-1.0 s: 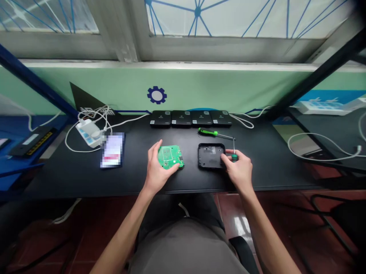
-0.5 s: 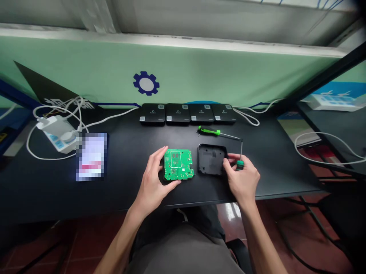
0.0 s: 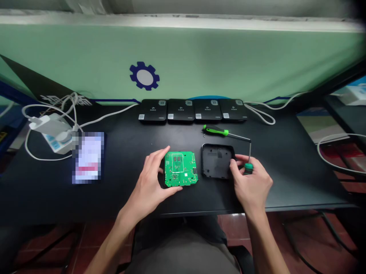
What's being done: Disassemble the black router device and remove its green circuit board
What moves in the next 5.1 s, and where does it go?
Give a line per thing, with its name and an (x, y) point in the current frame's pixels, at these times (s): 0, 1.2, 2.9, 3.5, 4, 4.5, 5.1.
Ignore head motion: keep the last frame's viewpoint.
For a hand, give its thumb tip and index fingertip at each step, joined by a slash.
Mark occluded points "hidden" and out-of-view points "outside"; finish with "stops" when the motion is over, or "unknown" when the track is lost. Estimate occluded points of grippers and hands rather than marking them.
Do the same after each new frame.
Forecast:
black router top cover: (217, 161) (216, 161) (146, 146) (142, 135) stops
screwdriver with dark green and black handle: (249, 164) (248, 164) (209, 166) (202, 163) (205, 162) (211, 162) (219, 175)
left hand: (178, 186)/(170, 149) (182, 181)/(175, 150) (137, 149)/(128, 139) (140, 142)/(123, 130) (185, 183)/(192, 148) (183, 179)/(192, 142) (195, 184)/(174, 137)
right hand: (234, 161)/(235, 157) (236, 161)/(235, 156) (197, 162)/(197, 159) (190, 162)/(197, 153) (203, 162)/(198, 154) (207, 161)/(203, 154) (207, 171)/(199, 157)

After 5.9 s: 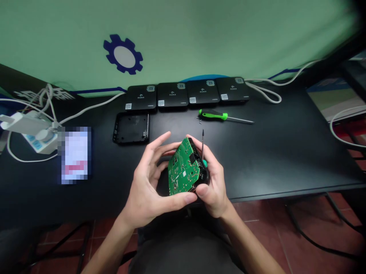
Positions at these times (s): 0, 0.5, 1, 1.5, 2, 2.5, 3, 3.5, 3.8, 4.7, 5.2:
green circuit board: (184, 168) (182, 165) (171, 169) (159, 173) (156, 175) (160, 174) (174, 173) (179, 174) (180, 174) (183, 178) (184, 179)
black router base with white label: (193, 167) (191, 166) (160, 162) (170, 173) (172, 176) (175, 176) (180, 171) (185, 169) (186, 170) (191, 177) (192, 175)
screwdriver with dark green and black handle: (204, 161) (200, 159) (200, 159) (197, 167) (195, 170) (195, 169) (197, 169) (195, 170) (195, 170) (201, 173) (201, 174)
left hand: (197, 195)/(171, 135) (194, 188)/(172, 136) (128, 148)/(170, 146) (164, 163)/(170, 147) (159, 161)/(175, 150) (163, 158)/(179, 151) (172, 174)/(183, 151) (194, 209)/(175, 146) (193, 207)/(174, 147) (195, 220)/(177, 150) (196, 224)/(178, 151)
right hand: (195, 186)/(189, 138) (191, 178)/(186, 139) (177, 181)/(190, 135) (164, 210)/(180, 140) (165, 206)/(178, 144) (168, 216)/(177, 146) (177, 212)/(179, 145) (184, 218)/(177, 148) (186, 219)/(178, 148) (187, 229)/(183, 149) (189, 227)/(183, 150)

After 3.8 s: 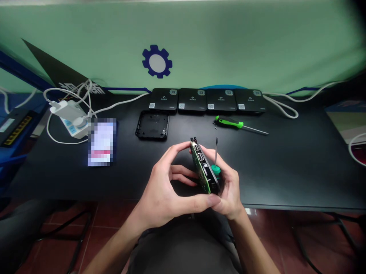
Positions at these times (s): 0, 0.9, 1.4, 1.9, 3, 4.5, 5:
green circuit board: (201, 169) (205, 172) (205, 173) (205, 174) (219, 163) (213, 155) (215, 157)
black router base with white label: (207, 166) (213, 171) (214, 170) (214, 172) (227, 162) (213, 158) (213, 159)
screwdriver with dark green and black handle: (216, 167) (223, 170) (223, 170) (223, 170) (227, 138) hidden hidden
left hand: (212, 199)/(196, 145) (215, 209)/(201, 147) (214, 214)/(202, 148) (219, 213)/(202, 151) (222, 201)/(201, 145) (212, 177)/(200, 139) (211, 177)/(203, 139)
right hand: (207, 207)/(198, 146) (208, 214)/(205, 148) (211, 213)/(204, 149) (214, 211)/(206, 149) (239, 181)/(208, 156) unknown

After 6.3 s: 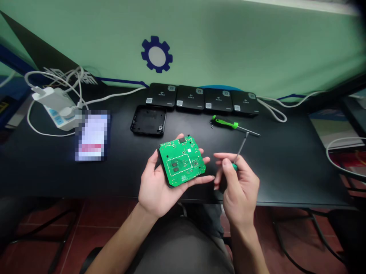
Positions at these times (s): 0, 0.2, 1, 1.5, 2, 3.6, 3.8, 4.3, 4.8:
green circuit board: (182, 161) (183, 163) (190, 165) (197, 173) (199, 169) hidden hidden hidden hidden
black router base with white label: (181, 163) (175, 166) (186, 169) (192, 173) (191, 170) (211, 164) (214, 161) (214, 165) (211, 167)
screwdriver with dark green and black handle: (236, 163) (221, 172) (204, 174) (211, 173) (212, 172) hidden hidden hidden hidden
left hand: (162, 145)/(182, 136) (163, 147)/(178, 137) (186, 150)/(189, 148) (194, 157)/(188, 144) (200, 159)/(184, 141) (221, 193)/(197, 133) (211, 185)/(200, 129) (209, 183)/(205, 131) (218, 210)/(202, 141)
right hand: (223, 159)/(216, 154) (195, 175)/(212, 146) (191, 180)/(192, 153) (199, 184)/(197, 155) (200, 187)/(199, 160) unknown

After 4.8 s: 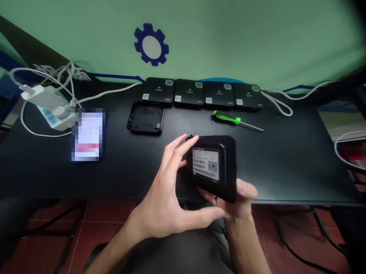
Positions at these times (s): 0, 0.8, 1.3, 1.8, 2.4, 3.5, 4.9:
green circuit board: hidden (204, 186) (204, 186) (228, 188) (231, 191) (219, 181) (219, 173)
black router base with white label: (211, 167) (196, 182) (197, 182) (214, 187) (215, 188) (207, 177) (206, 171)
screwdriver with dark green and black handle: hidden (219, 177) (219, 175) (224, 172) (222, 164) (217, 171) (213, 159)
left hand: (219, 212)/(201, 139) (214, 246)/(195, 143) (212, 243)/(195, 147) (232, 242)/(209, 144) (229, 243)/(211, 145) (226, 231)/(199, 142) (224, 205)/(199, 141)
right hand: (235, 181)/(201, 166) (196, 228)/(205, 149) (199, 226)/(202, 152) (214, 231)/(205, 151) (218, 255)/(206, 153) (211, 222)/(199, 154) (217, 211)/(202, 156)

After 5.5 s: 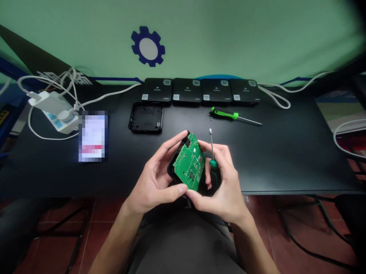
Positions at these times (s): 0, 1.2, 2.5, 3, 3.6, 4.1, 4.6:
green circuit board: (189, 162) (193, 156) (186, 152) (185, 152) (186, 153) (187, 151) (190, 151)
black router base with white label: (181, 162) (190, 158) (186, 154) stops
screwdriver with dark green and black handle: (213, 161) (212, 154) (220, 157) (218, 157) (218, 159) (218, 159) (221, 158)
left hand: (194, 190)/(186, 134) (177, 157)/(181, 139) (168, 141)/(170, 130) (168, 141)/(170, 131) (170, 140)/(174, 133) (172, 142)/(175, 132) (175, 151)/(178, 132)
right hand: (184, 192)/(198, 142) (190, 175)/(205, 141) (200, 169)/(204, 141) (197, 168)/(202, 141) (196, 169)/(202, 142) (199, 165)/(201, 146) (202, 165)/(203, 150)

